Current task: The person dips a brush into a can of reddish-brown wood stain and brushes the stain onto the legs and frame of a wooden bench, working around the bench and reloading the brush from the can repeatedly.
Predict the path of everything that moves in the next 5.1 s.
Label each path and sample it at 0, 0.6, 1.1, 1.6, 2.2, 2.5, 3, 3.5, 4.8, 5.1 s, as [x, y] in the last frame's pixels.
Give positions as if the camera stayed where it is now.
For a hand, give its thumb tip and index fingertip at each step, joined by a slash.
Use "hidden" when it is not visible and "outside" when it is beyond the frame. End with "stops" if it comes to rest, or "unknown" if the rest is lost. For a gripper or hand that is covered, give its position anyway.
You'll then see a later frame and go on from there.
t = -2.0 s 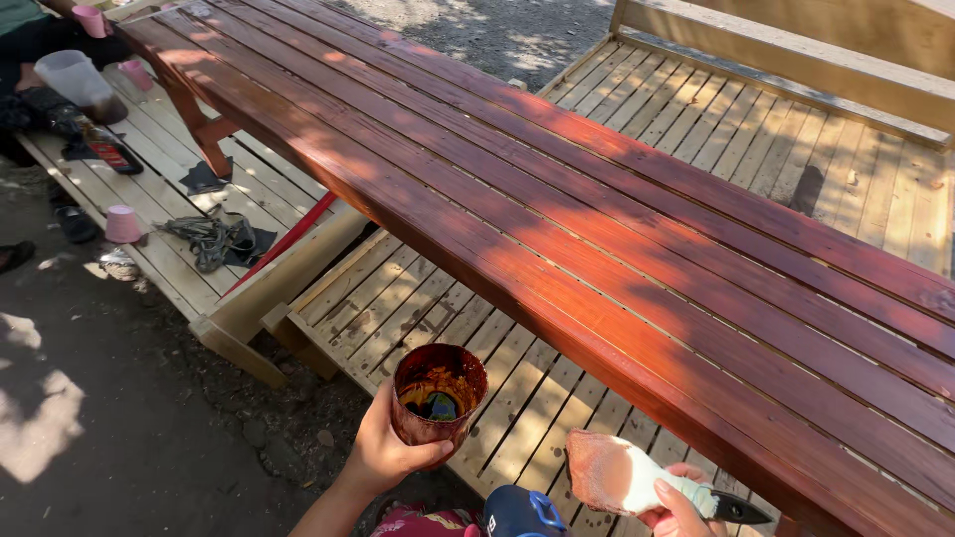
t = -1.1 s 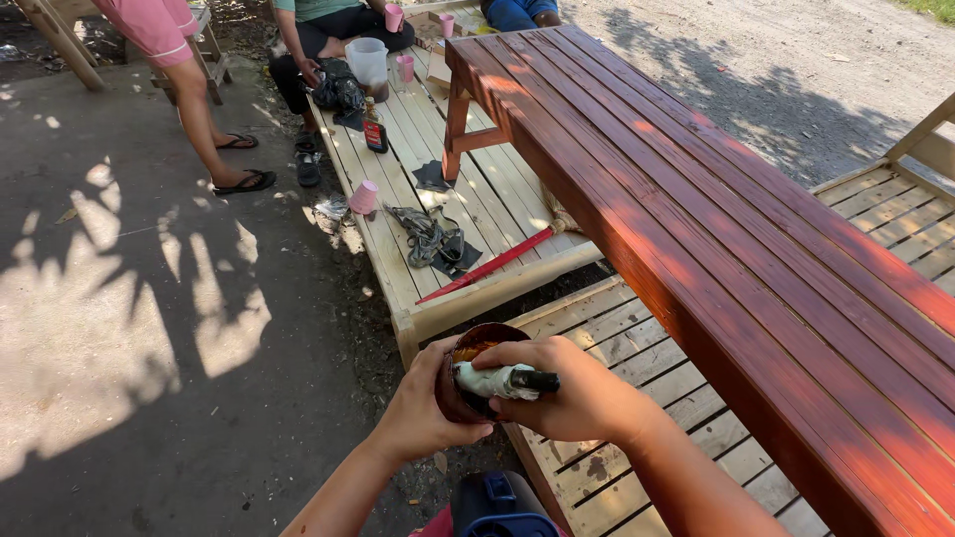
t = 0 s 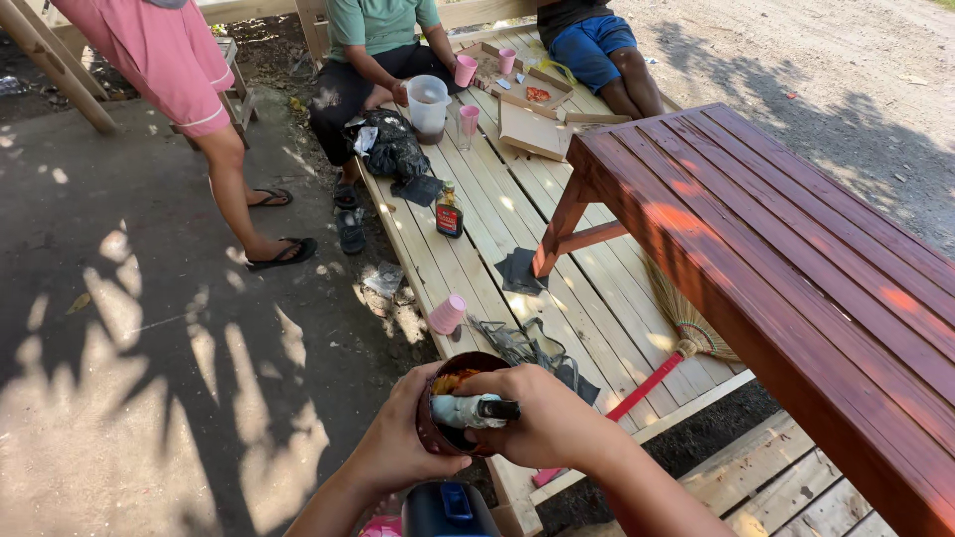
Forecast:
cup of reddish-brown wood stain: [460, 406] [424, 273] [452, 185] [463, 144] [516, 184] [543, 198] [525, 201] [480, 162] [492, 155] [494, 154]
paintbrush with cloth-wrapped black handle: [469, 412] [419, 264] [453, 154] [482, 131] [542, 196] [580, 209] [621, 270] [541, 144] [532, 160] [580, 209]
left hand: [466, 460]/[448, 365] [407, 317]/[428, 240] [433, 203]/[465, 173] [439, 158]/[478, 132] [490, 190]/[528, 175] [521, 206]/[548, 194] [504, 208]/[532, 196] [466, 169]/[487, 159] [477, 163]/[499, 154] [479, 162]/[501, 154]
right hand: [479, 448]/[456, 398] [410, 287]/[409, 249] [445, 169]/[452, 145] [466, 132]/[490, 126] [529, 198]/[553, 198] [571, 212]/[592, 215] [614, 265]/[627, 284] [531, 141]/[542, 143] [518, 158]/[529, 155] [567, 211]/[579, 212]

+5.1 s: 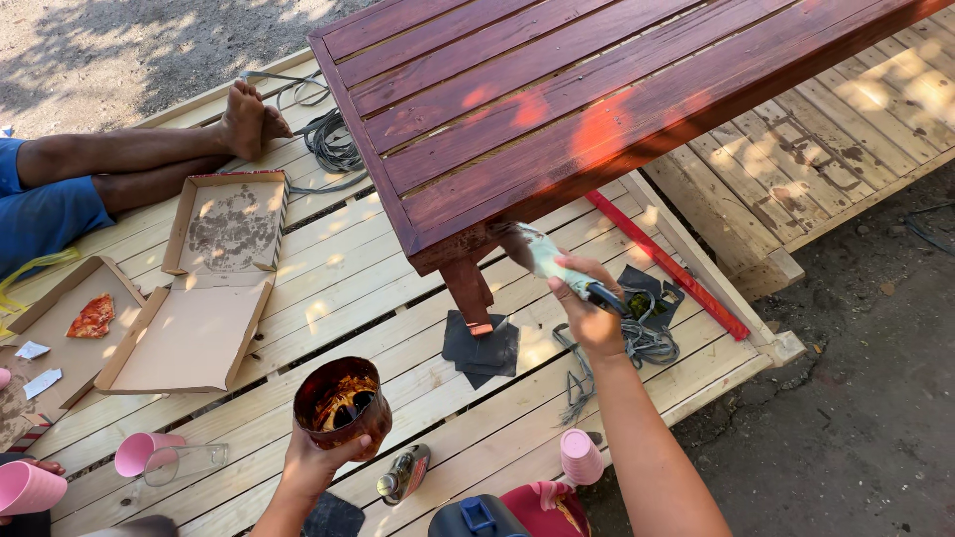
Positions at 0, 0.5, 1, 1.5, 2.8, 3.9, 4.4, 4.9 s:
cup of reddish-brown wood stain: [342, 407] [335, 420] [323, 426] [347, 422] [429, 392] [562, 474] [523, 406] [527, 385]
paintbrush with cloth-wrapped black handle: [552, 264] [541, 268] [455, 317] [676, 188] [552, 300] [576, 483] [533, 419] [544, 388]
left hand: [367, 437]/[333, 393] [363, 448]/[328, 407] [354, 449]/[308, 412] [378, 443]/[336, 407] [464, 429]/[403, 385] [580, 508]/[536, 447] [542, 431]/[512, 391] [546, 411]/[511, 371]
right hand: [550, 284]/[560, 265] [527, 277]/[542, 266] [461, 343]/[459, 322] [664, 200]/[680, 188] [563, 327]/[559, 299] [591, 500]/[563, 477] [542, 426]/[524, 411] [548, 406]/[538, 387]

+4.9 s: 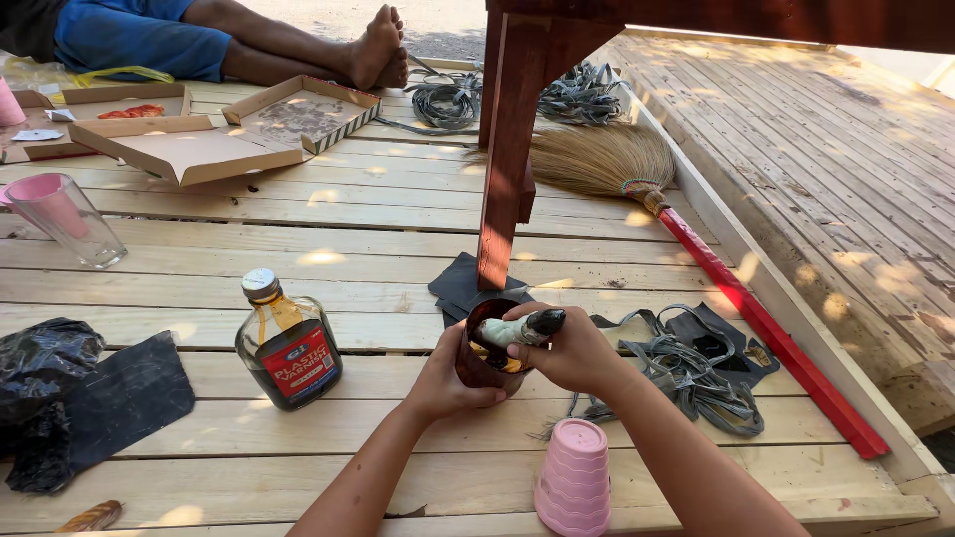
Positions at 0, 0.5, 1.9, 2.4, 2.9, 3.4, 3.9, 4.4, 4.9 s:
paintbrush with cloth-wrapped black handle: [515, 330] [502, 326] [535, 260] [541, 150] [520, 171] [526, 90] [529, 75] [534, 62] [519, 208]
left hand: [499, 395]/[478, 321] [504, 387]/[470, 320] [502, 379]/[468, 312] stops
right hand: [508, 358]/[506, 329] [500, 346]/[496, 318] [531, 278]/[529, 247] [542, 176]/[542, 146] [529, 192]/[514, 172] [534, 129]/[522, 107] [523, 115]/[527, 93] [525, 109]/[509, 79] [528, 237]/[510, 226]

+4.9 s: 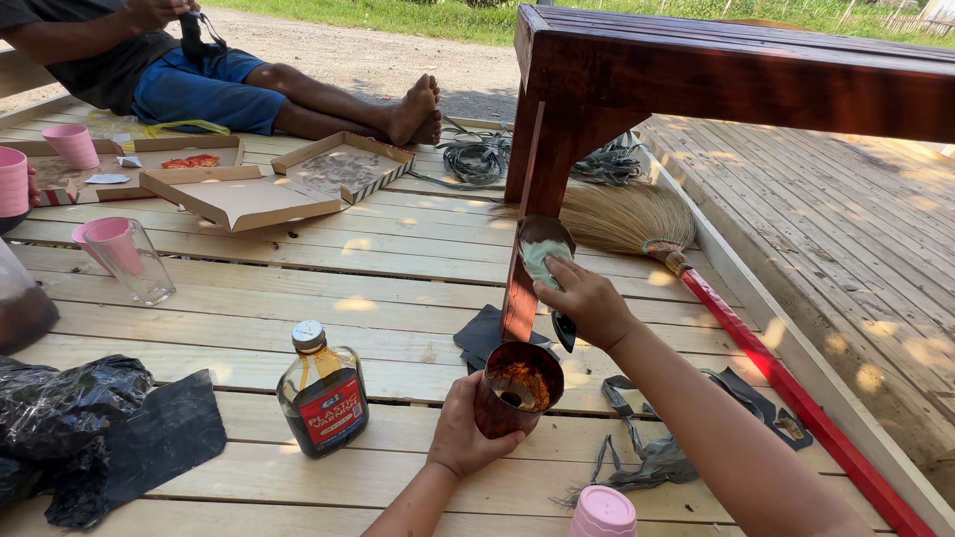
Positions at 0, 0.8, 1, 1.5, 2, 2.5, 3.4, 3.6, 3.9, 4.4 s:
cup of reddish-brown wood stain: [518, 388] [488, 394] [489, 393] [488, 393] [489, 394] [489, 393] [490, 393] [491, 391] [495, 393] [498, 402]
paintbrush with cloth-wrapped black handle: [548, 268] [530, 304] [549, 285] [551, 295] [538, 312] [537, 333] [534, 347] [598, 264] [576, 288] [507, 399]
left hand: [522, 434]/[487, 366] [497, 443]/[459, 377] [496, 443]/[459, 378] [498, 443]/[459, 379] [499, 445]/[460, 379] [499, 444]/[461, 378] [500, 442]/[463, 377] [500, 442]/[463, 377] stops
right hand: [555, 297]/[539, 285] [551, 335]/[533, 317] [559, 309]/[547, 302] [547, 314]/[547, 298] [537, 330]/[534, 314] [536, 344]/[535, 329] [546, 368]/[538, 351] [594, 284]/[596, 264] [567, 308]/[566, 286] [519, 424]/[498, 390]

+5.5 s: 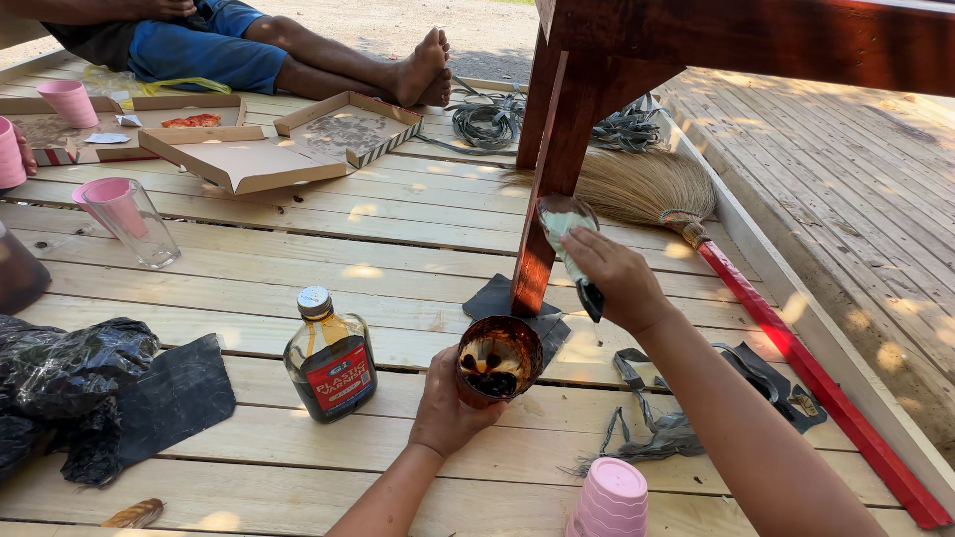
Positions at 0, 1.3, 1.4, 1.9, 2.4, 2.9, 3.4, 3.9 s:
paintbrush with cloth-wrapped black handle: [569, 243] [555, 292] [555, 285] [552, 288] [568, 207] [574, 185] [575, 169] [561, 212]
right hand: [585, 265]/[565, 239] [551, 300]/[547, 276] [552, 297]/[551, 272] [556, 305]/[552, 286] [570, 228]/[563, 200] [581, 210]/[558, 183] [577, 195]/[560, 167] [579, 240]/[548, 213]

